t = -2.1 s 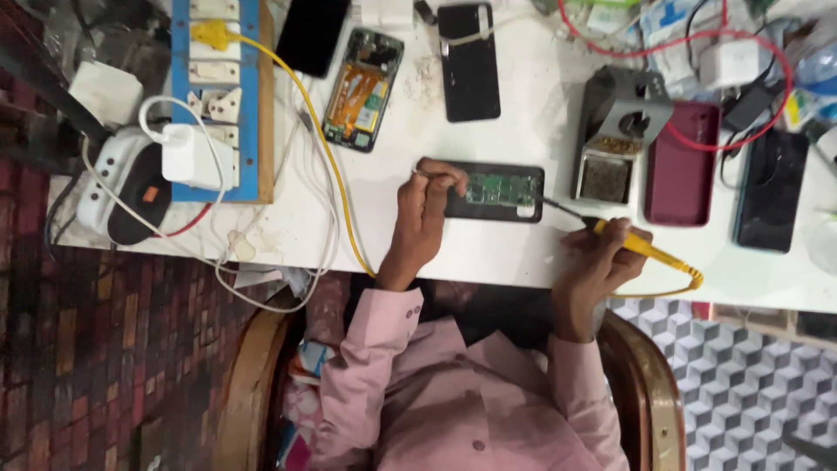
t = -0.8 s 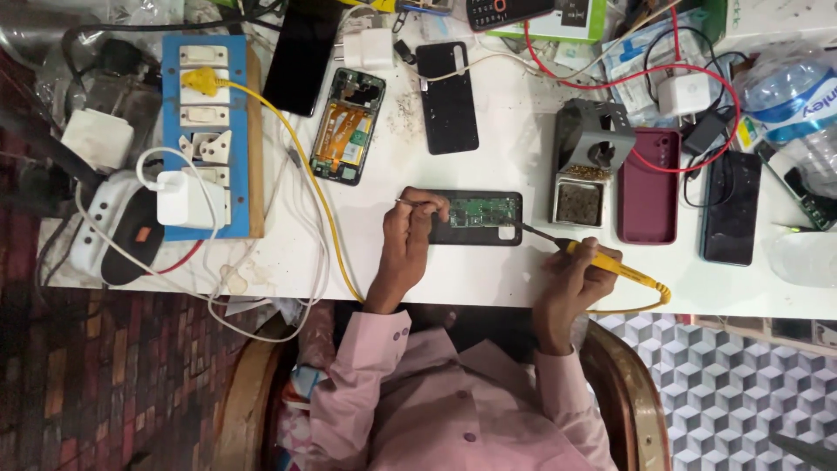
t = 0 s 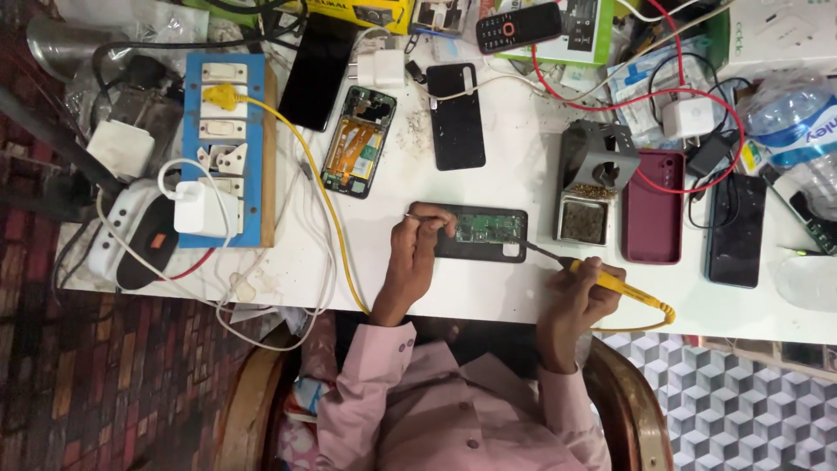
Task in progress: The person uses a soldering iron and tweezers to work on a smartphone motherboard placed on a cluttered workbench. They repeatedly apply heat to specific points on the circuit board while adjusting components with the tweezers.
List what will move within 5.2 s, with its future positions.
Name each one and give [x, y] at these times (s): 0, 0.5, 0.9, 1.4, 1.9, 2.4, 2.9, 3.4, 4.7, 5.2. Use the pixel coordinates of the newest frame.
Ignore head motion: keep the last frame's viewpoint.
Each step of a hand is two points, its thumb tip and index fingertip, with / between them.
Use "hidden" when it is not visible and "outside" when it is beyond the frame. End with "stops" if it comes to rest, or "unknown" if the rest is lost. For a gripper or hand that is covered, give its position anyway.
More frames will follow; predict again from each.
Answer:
yellow soldering iron: [598, 276] [599, 276] [602, 277] [597, 273] [599, 273] [594, 270] [600, 274] [612, 297] [603, 307] [603, 306]
right hand: [598, 261]/[588, 270] [597, 262]/[585, 270] [603, 262]/[589, 268] [597, 257]/[585, 264] [600, 262]/[586, 265] [599, 257]/[586, 262] [604, 258]/[591, 266] [626, 286]/[611, 289] [614, 296]/[613, 300] [613, 294]/[611, 297]

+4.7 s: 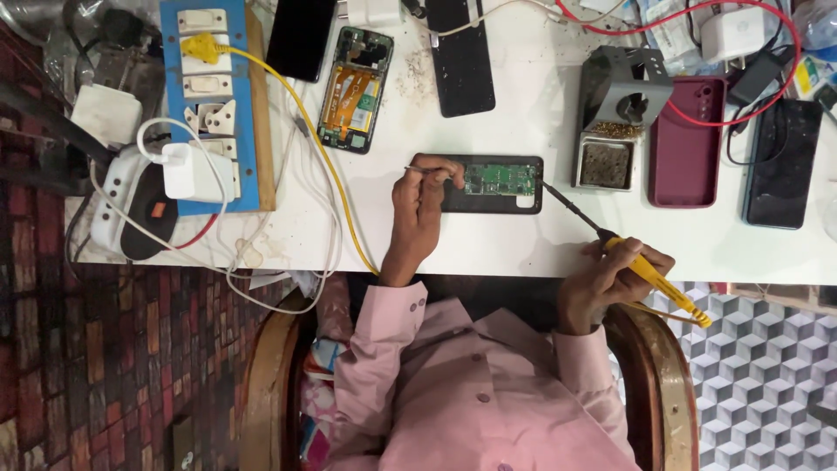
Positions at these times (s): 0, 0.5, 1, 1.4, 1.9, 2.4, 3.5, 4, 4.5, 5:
yellow soldering iron: [626, 255] [626, 254] [629, 254] [628, 261] [595, 273] [564, 273] [548, 280] [539, 284] [650, 242] [640, 233]
right hand: [639, 243]/[637, 247] [637, 241]/[636, 244] [639, 243]/[635, 246] [640, 248]/[635, 252] [602, 252]/[602, 263] [565, 260]/[572, 262] [543, 268]/[550, 271] [531, 283]/[540, 281] [676, 240]/[668, 240] [662, 225]/[647, 231]

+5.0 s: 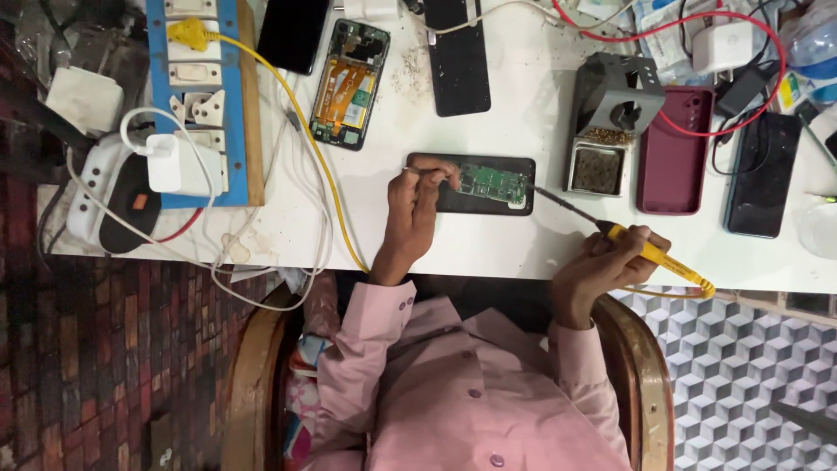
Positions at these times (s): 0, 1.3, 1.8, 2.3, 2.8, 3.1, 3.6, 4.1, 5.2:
yellow soldering iron: [628, 239] [595, 246] [601, 246] [593, 244] [592, 245] [594, 244] stops
metal tweezers: [429, 173] [431, 179] [428, 175] [427, 171] [429, 171] [440, 166] [455, 146] [457, 151] [451, 153]
left hand: [435, 173]/[448, 177] [436, 170]/[450, 178] [435, 169]/[448, 177] [434, 168]/[444, 169] [432, 165]/[444, 170] [434, 152]/[445, 147] [451, 131]/[465, 127] [452, 138]/[464, 134] [446, 142]/[455, 136]
right hand: [649, 232]/[635, 237] [601, 230]/[601, 236] [614, 235]/[609, 245] [605, 232]/[603, 239] [606, 232]/[608, 241] stops

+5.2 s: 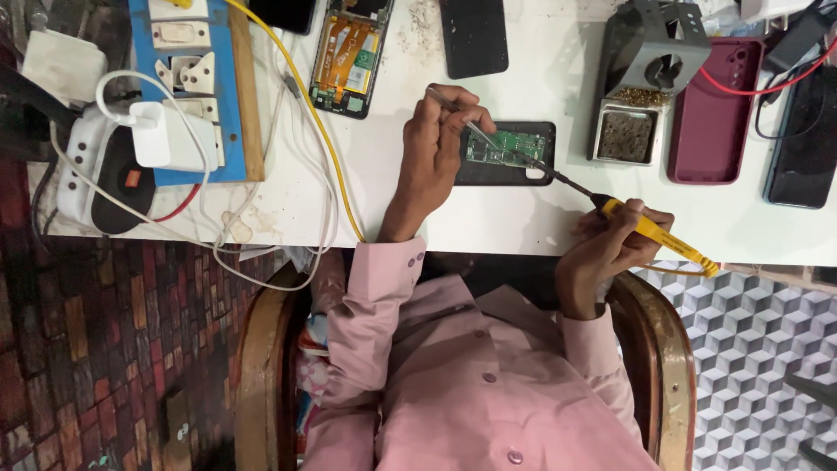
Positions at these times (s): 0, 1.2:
right hand: [642, 203]/[633, 212] [650, 211]/[650, 211]

